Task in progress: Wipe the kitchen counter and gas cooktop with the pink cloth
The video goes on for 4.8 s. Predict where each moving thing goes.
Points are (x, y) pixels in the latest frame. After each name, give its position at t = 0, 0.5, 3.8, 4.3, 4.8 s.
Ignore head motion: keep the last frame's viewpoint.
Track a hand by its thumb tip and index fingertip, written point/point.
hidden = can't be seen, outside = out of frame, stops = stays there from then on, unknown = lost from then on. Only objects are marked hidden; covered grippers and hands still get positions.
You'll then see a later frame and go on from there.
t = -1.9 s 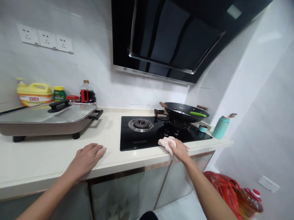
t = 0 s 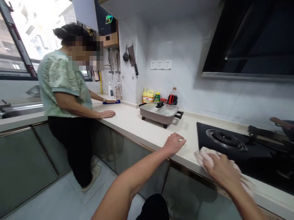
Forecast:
pink cloth: hidden (182, 152) (198, 169) (158, 151) (175, 157)
left hand: (185, 142)/(184, 141) (183, 148)/(181, 138) (192, 175)/(195, 158) (153, 156)/(156, 144) unknown

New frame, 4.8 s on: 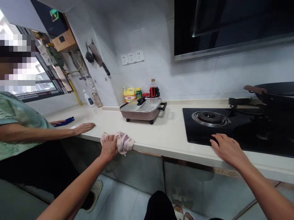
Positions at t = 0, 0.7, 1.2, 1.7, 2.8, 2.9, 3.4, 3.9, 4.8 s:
pink cloth: (166, 152) (197, 155) (210, 160) (185, 150) (223, 158) (217, 157) outside outside (279, 150)
right hand: (212, 140)/(212, 136) (217, 138)/(213, 135) (198, 164)/(197, 148) (177, 151)/(174, 145) (215, 159)/(211, 148) (207, 157)/(202, 147) outside outside (285, 133)/(283, 134)

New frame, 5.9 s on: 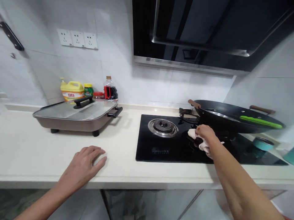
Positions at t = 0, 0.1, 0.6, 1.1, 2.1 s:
pink cloth: (201, 141) (201, 139) (195, 135) (158, 148) (150, 158)

